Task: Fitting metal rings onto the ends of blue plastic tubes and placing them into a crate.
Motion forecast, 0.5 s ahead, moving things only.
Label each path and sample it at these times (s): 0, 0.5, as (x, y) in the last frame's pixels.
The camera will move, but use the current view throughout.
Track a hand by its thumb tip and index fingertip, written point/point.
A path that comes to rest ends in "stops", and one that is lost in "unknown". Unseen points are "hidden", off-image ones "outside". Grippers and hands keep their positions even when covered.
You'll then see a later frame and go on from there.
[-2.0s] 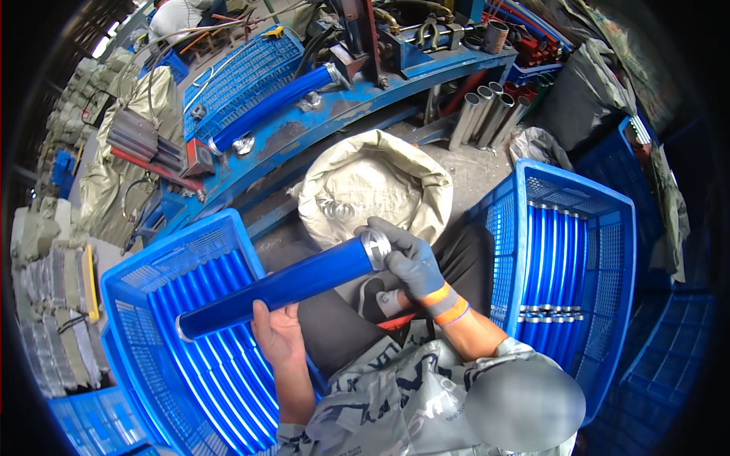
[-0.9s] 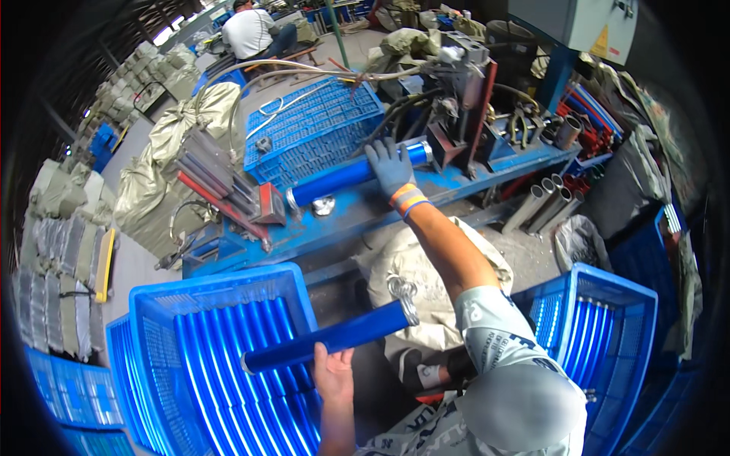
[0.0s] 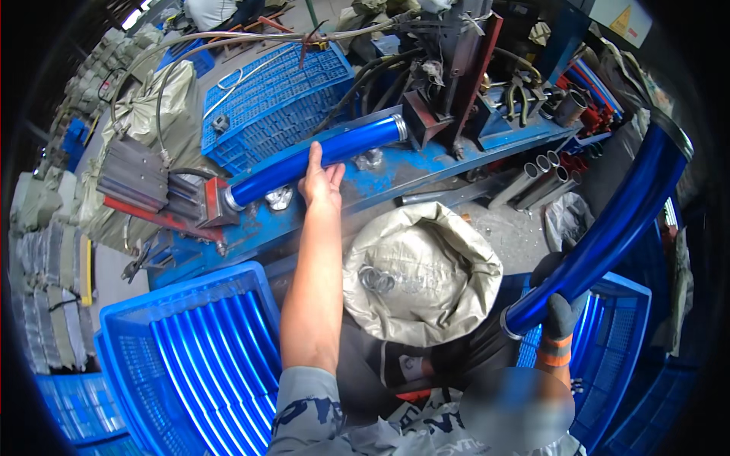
blue tube: (616, 228) (657, 361)
blue tube: (316, 155) (338, 164)
metal ring: (400, 127) (417, 140)
left hand: (317, 144)/(319, 155) (334, 153)/(341, 164)
right hand: (551, 298)/(564, 249) (625, 381)/(642, 370)

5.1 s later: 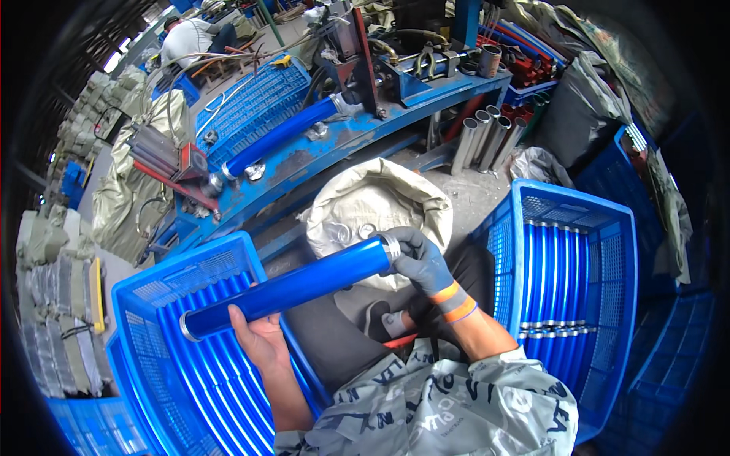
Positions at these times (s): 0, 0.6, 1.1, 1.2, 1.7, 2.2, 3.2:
blue tube: (290, 290) (280, 287) (286, 297) (291, 295) (283, 293) (256, 287) (249, 254)
metal ring: (186, 327) (181, 325) (192, 288) (196, 285) (192, 276) (169, 289) (199, 303)
metal ring: (390, 251) (374, 249) hidden hidden hidden hidden (301, 212)
left hand: (229, 311)/(240, 289) (227, 310)/(238, 286) (169, 307)/(181, 257) (179, 294)/(190, 257) (227, 287)/(212, 255) (203, 294)/(209, 267) (218, 281)/(238, 262)
right hand: (393, 262)/(383, 237) (379, 261)/(371, 230) (394, 277)/(378, 291) (397, 281)/(381, 297) (386, 280)/(371, 300) (371, 261)/(368, 250) (314, 155)/(320, 136)

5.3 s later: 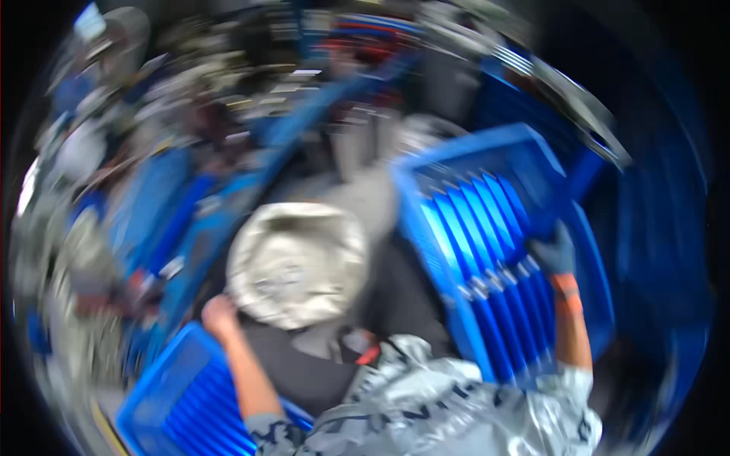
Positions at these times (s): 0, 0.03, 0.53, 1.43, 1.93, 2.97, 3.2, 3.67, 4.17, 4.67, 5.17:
blue tube: (567, 196) (579, 212) (538, 324) (471, 343) (490, 337) hidden hidden hidden hidden hidden hidden
blue tube: hidden hidden hidden hidden hidden (302, 437) (299, 429) (278, 434) (231, 361) (235, 348) (225, 359)
metal ring: hidden hidden hidden hidden hidden (311, 271) (327, 248) (328, 257) (304, 268) (283, 276) (265, 295)
metal ring: hidden hidden hidden hidden hidden hidden hidden hidden (322, 252) (310, 267) (296, 297)
left hand: (220, 303)/(223, 296) (223, 298)/(225, 291) (242, 274)/(240, 272) (235, 278)/(234, 274) (241, 291)/(234, 288) (308, 435)/(292, 442) (317, 427)/(296, 436) (284, 424)/(269, 430) (247, 374)/(220, 361) (246, 357)/(225, 333) (239, 366)/(220, 338)
right hand: (533, 242)/(539, 225) (547, 249)/(556, 234) (532, 361)/(540, 349) (484, 379)/(497, 376) (419, 260)/(418, 256) (313, 263)/(316, 260) (325, 243)/(325, 241) (328, 250)/(341, 245) (314, 260)/(305, 269) (292, 268)/(278, 271) (277, 308)/(258, 281)

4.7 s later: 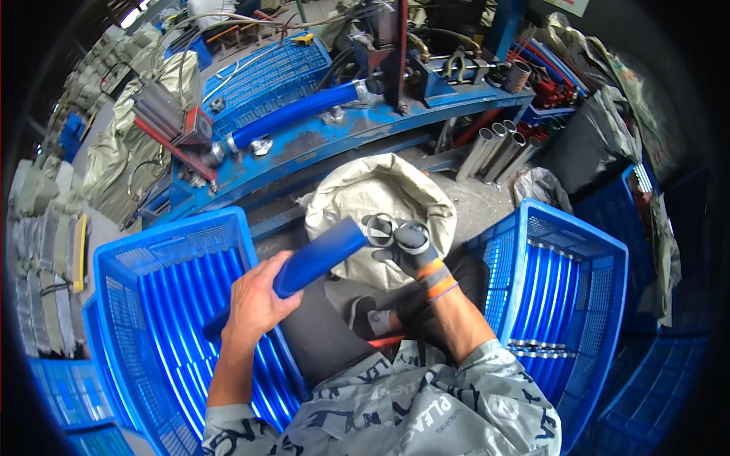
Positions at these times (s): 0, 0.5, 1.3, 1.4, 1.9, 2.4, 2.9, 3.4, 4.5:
blue tube: (297, 111) (297, 111) (297, 111) (297, 111) (297, 111) (297, 111) (297, 111) (307, 106) (518, 156)
blue tube: (291, 277) (278, 285) (250, 279) (266, 275) (265, 276) (265, 275) (256, 258) (252, 249) (274, 119)
metal ring: (232, 144) (232, 144) (232, 144) (232, 144) (232, 144) (232, 144) (232, 144) (240, 128) (535, 65)
metal ring: (362, 89) (362, 89) (362, 89) (362, 89) (362, 89) (362, 89) (362, 89) (369, 82) (461, 276)
metal ring: (380, 230) (370, 242) (137, 286) (163, 297) (155, 313) (158, 310) (177, 291) (179, 285) (206, 152)
metal ring: (413, 238) (406, 262) (396, 230) (394, 232) (376, 246) (368, 242) (327, 222) (325, 207) (342, 91)
left hand: (297, 292)/(289, 255) (287, 299)/(285, 259) (210, 280)/(223, 261) (220, 283)/(236, 262) (217, 295)/(234, 267) (224, 291)/(240, 267) (216, 274)/(236, 255) (225, 266)/(240, 252) (267, 121)/(274, 128)
right hand: (398, 228)/(374, 222) (381, 264)/(366, 224) (408, 235)/(390, 241) (417, 238)/(391, 239) (381, 274)/(381, 216) (377, 259)/(370, 220) (353, 199)/(341, 182) (328, 93)/(321, 81) (481, 236)/(500, 211)

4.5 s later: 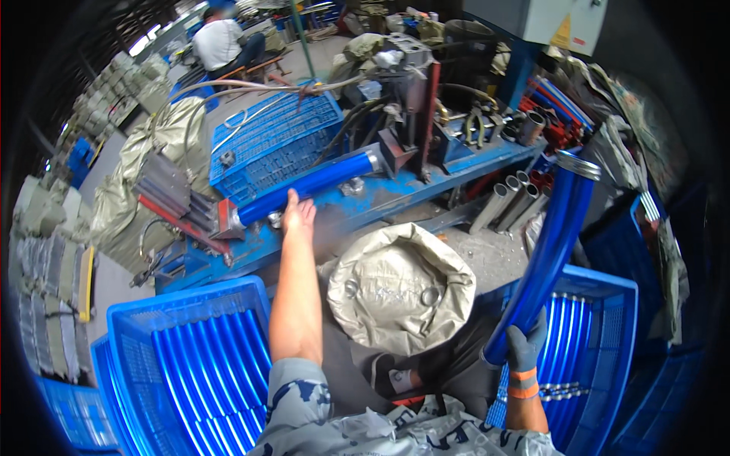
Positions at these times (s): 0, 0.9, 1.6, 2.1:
blue tube: (551, 253) hidden (545, 352) (562, 356)
blue tube: (306, 186) (323, 181) stops
left hand: (299, 191)/(305, 195) (342, 279)/(340, 272) (316, 308)/(309, 303) (345, 305)/(319, 291)

